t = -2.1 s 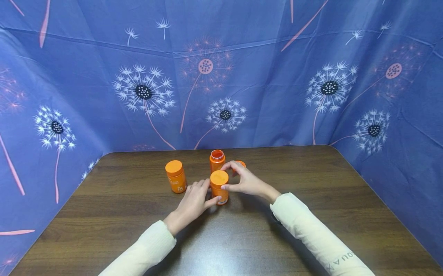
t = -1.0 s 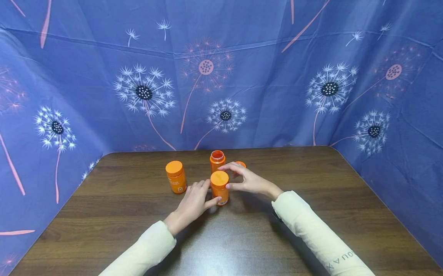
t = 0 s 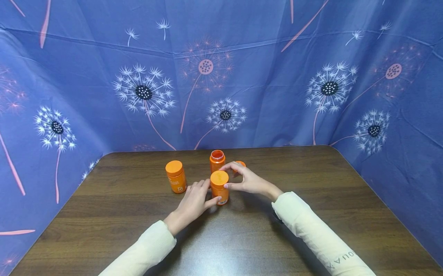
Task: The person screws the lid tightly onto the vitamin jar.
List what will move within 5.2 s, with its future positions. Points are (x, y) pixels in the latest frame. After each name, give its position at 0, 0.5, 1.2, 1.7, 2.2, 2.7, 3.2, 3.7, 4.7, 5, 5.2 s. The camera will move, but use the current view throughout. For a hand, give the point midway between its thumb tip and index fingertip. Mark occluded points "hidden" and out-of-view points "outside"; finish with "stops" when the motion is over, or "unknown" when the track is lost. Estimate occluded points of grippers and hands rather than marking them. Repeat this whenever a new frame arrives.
orange vitamin jar: (220, 193) (220, 193) (220, 193) (220, 193) (218, 191) (214, 189) (208, 188) (203, 187) (205, 190) stops
orange jar lid: (219, 179) (219, 178) (220, 178) (220, 178) (217, 177) (213, 175) (207, 174) (202, 173) stops
left hand: (220, 194) (220, 194) (221, 193) (221, 193) (218, 193) (213, 192) (207, 191) (203, 190) (200, 182) (202, 176) (206, 171)
right hand: (226, 180) (226, 180) (225, 181) (225, 180) (229, 177) (237, 170) (243, 167) stops

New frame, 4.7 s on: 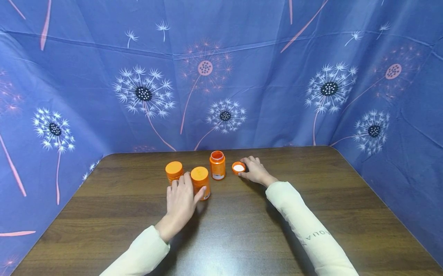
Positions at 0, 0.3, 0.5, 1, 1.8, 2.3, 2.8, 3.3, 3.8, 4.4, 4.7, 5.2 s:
orange vitamin jar: (218, 166) (218, 166) (218, 166) (218, 166) (218, 166) (219, 165) (220, 165) (221, 167) (224, 171) (227, 175) (230, 177) (233, 178)
orange jar lid: (239, 168) (238, 168) (239, 169) (240, 169) (242, 167) (242, 165) (242, 165) (242, 163) (244, 163) (246, 164) (247, 165) (249, 166)
left hand: (200, 182) (202, 177) (205, 172) (213, 167) (217, 164) (220, 160) (221, 160) (222, 162) (225, 167) (230, 171) (233, 173) (236, 175)
right hand: (244, 169) (244, 170) (244, 170) (244, 171) (246, 169) (246, 168) (246, 167) (247, 166) (249, 165) (252, 165) (253, 167) (254, 167)

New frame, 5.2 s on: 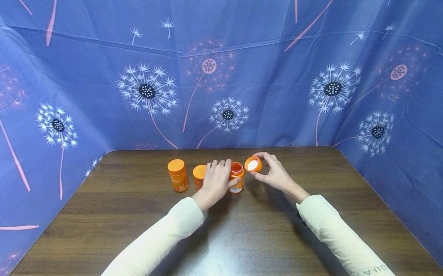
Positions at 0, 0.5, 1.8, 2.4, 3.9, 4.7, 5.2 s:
orange vitamin jar: (236, 177) (239, 178) (240, 180) (242, 181) stops
orange jar lid: (253, 165) (255, 165) (255, 166) (256, 167) (247, 168) stops
left hand: (239, 174) (242, 175) (242, 182) (244, 184) stops
right hand: (257, 167) (258, 167) (259, 168) (260, 168) (252, 171) (250, 173) (250, 173)

